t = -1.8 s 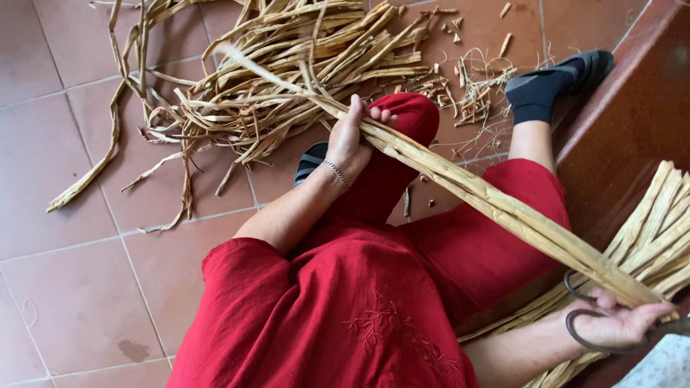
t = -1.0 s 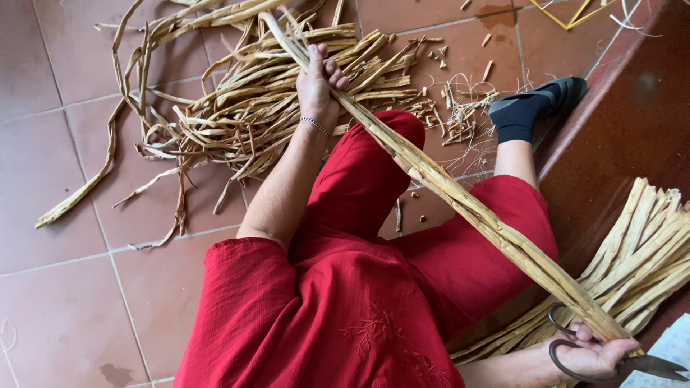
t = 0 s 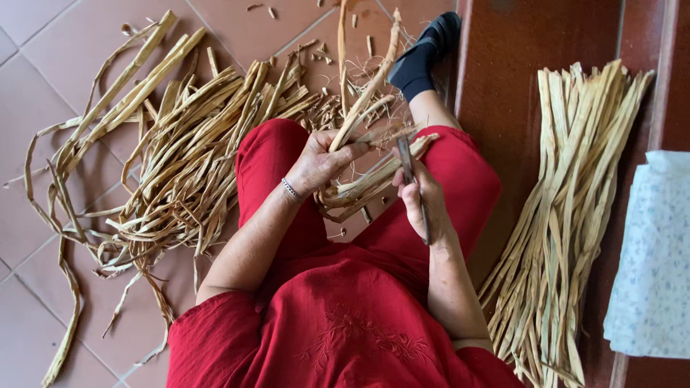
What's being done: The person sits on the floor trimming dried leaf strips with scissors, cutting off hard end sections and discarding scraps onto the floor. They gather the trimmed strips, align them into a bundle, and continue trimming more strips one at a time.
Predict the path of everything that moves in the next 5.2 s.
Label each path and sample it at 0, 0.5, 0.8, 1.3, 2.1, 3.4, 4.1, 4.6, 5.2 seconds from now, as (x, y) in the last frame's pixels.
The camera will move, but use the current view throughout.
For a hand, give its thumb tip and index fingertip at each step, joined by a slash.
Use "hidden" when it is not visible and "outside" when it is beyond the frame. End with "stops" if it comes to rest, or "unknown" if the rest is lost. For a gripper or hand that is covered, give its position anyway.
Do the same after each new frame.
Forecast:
black metal scissors: (413, 183) (416, 188) (424, 184) (424, 186) (443, 189) (446, 181) (429, 190) (623, 273) (567, 377)
small bunch of dried leaf strips: (340, 196) (342, 198) (343, 198) (348, 200) (352, 200) (355, 201) (370, 194) (502, 213) (520, 215)
left hand: (359, 150)/(367, 146) (370, 163)/(378, 163) (373, 170)/(382, 166) (381, 181)/(391, 166) (366, 174)/(386, 186) (369, 184)/(383, 200) (400, 189)/(400, 166) (365, 171)/(368, 164) (499, 117)/(513, 115)
right hand: (409, 186)/(398, 151) (416, 187)/(399, 178) (420, 188)/(415, 162) (416, 185)/(416, 162) (463, 196)/(421, 161) (455, 177)/(426, 170) (412, 175)/(405, 175) (659, 264)/(631, 248) (598, 379)/(570, 372)

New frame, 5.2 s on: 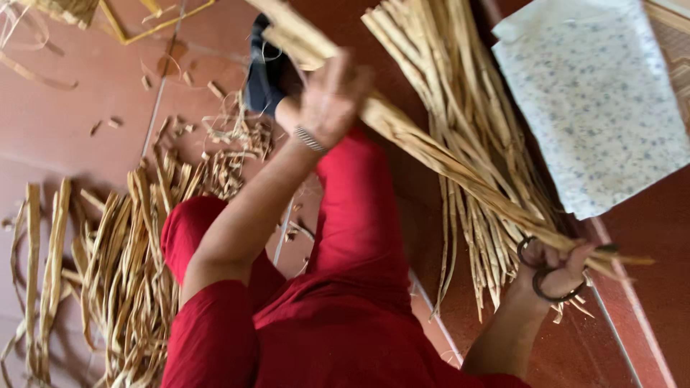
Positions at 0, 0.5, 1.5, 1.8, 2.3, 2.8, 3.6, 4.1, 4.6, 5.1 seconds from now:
black metal scissors: (566, 262) (543, 273) (446, 111) (448, 71) (465, 82) (404, 126) (421, 102) (419, 97) (424, 84) (420, 80)
small bunch of dried leaf strips: (431, 153) (469, 178) hidden hidden hidden hidden hidden hidden hidden hidden
left hand: (353, 84)/(360, 75) (409, 132)/(423, 109) (229, 163)/(229, 158) (231, 173)/(230, 168) (208, 168)/(209, 164) (144, 182)/(147, 182) (198, 211)/(186, 208) (178, 201)/(171, 199) (210, 248)/(210, 247) (214, 265)/(205, 264)
right hand: (592, 247)/(566, 256) (570, 270)/(559, 267) (429, 115)/(478, 87) (437, 75)/(473, 41) (443, 81)/(477, 53) (399, 135)/(408, 115) (426, 101)/(426, 95) (424, 98)/(423, 98) (420, 96)/(425, 91) (417, 99)/(423, 90)

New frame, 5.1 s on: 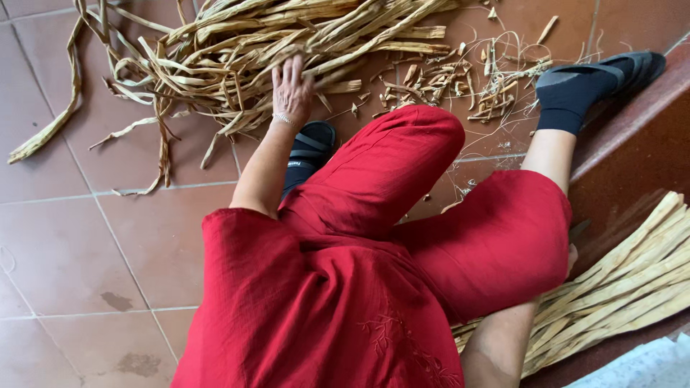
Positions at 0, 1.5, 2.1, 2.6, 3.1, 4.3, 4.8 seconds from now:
black metal scissors: (576, 234) (593, 261) (501, 229) (486, 225) (480, 208) (586, 379) outside
single long dried leaf strip: (296, 63) (336, 128) (375, 156) (367, 149) (362, 145) (502, 243) (474, 281)
left hand: (313, 85)/(309, 73) (451, 131)/(463, 125) (517, 186)/(526, 178) (509, 176)/(508, 174) (497, 180)/(494, 182) (422, 181)/(446, 164) (413, 129)/(431, 117)
right hand: (556, 237)/(562, 237) (592, 245)/(613, 259) (504, 240)/(523, 190) (488, 231)/(510, 188) (495, 207)/(475, 191) (626, 384)/(610, 376) (579, 385)/(574, 381)

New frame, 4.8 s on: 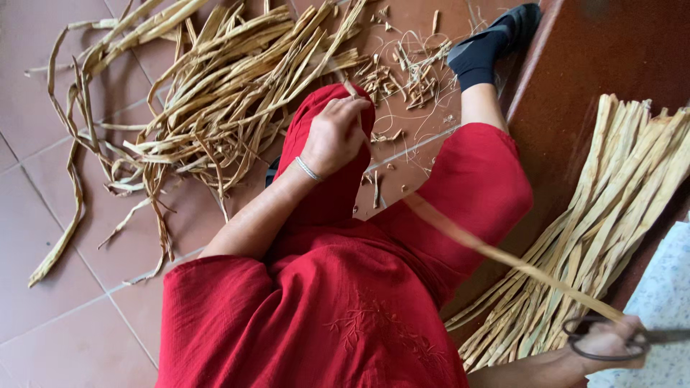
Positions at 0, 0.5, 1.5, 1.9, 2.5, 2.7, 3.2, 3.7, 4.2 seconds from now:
black metal scissors: (631, 337) (474, 211) (533, 212) (629, 259) (508, 229) (493, 222) (492, 221) (516, 236) (516, 236)
single long dried leaf strip: (474, 244) (404, 263) (386, 240) (412, 226) (384, 18) outside (574, 63) (503, 157) (493, 177)
left hand: (354, 124)/(363, 107) (377, 143)/(398, 145) (326, 99)/(337, 78) (394, 213)/(408, 181) (380, 13)/(398, 18) outside outside (508, 138)/(511, 136) (503, 156)/(506, 153)
right hand: (642, 321)/(635, 319) (462, 212)/(454, 192) (480, 195)/(481, 193) (546, 218)/(543, 211) (472, 218)/(502, 220) (458, 222)/(487, 218) (457, 226)/(482, 217) (455, 233)/(464, 229) (549, 186)/(632, 199)

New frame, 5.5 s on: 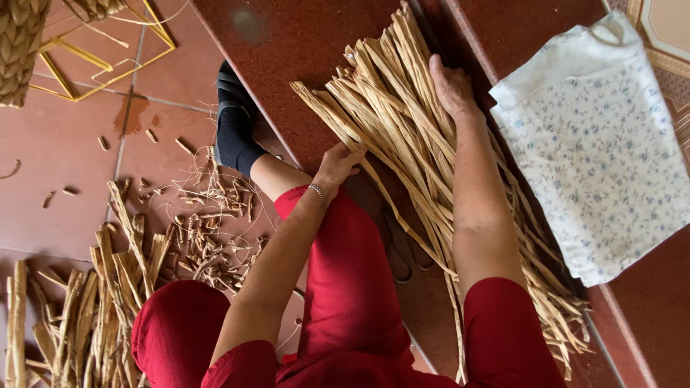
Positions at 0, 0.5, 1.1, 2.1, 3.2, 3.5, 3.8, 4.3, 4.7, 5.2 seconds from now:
large bundle of trimmed leaf strips: (447, 183) (443, 183) (443, 189) (453, 169) (433, 204) (413, 203) (399, 202) stops
single long dried leaf strip: (372, 172) (376, 171) (369, 173) (281, 168) (316, 154) (310, 159) (312, 157) (315, 151) (336, 151) (363, 127)
left hand: (363, 151)/(363, 148) (361, 140)/(363, 136) (357, 141)/(363, 140) (210, 152)/(219, 150) (322, 143)/(326, 138) (321, 145)/(329, 136) (309, 141)/(323, 135) (295, 150)/(304, 147) (330, 156)/(330, 145) (359, 133)/(353, 111)
right hand: (436, 55)/(436, 63) (373, 136)/(414, 69) (360, 156)/(395, 77) (422, 105)/(432, 76) (400, 166)/(401, 129) (349, 145)/(363, 105) (366, 128)/(379, 117) (405, 108)/(403, 104) (381, 100)/(377, 97) (368, 132)/(368, 126)

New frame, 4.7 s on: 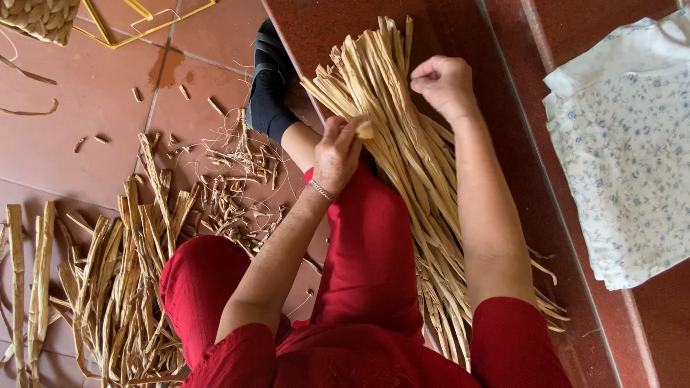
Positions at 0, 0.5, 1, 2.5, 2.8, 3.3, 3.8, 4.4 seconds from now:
single long dried leaf strip: (367, 127) (398, 105) (396, 114) (411, 133) (412, 147) (412, 117) (403, 103) (396, 100)
left hand: (361, 132)/(361, 120) (393, 111)/(390, 88) (400, 111)/(402, 97) (369, 118)/(367, 114) (371, 99)/(372, 93) (370, 136)/(371, 129) (399, 105)/(393, 99) (389, 113)/(391, 100)
right hand: (419, 80)/(416, 76) (403, 111)/(404, 105) (407, 101)/(406, 95) (456, 79)/(442, 91) (449, 95)/(440, 97) (453, 85)/(452, 86) (417, 109)/(424, 90) (400, 99)/(398, 99)

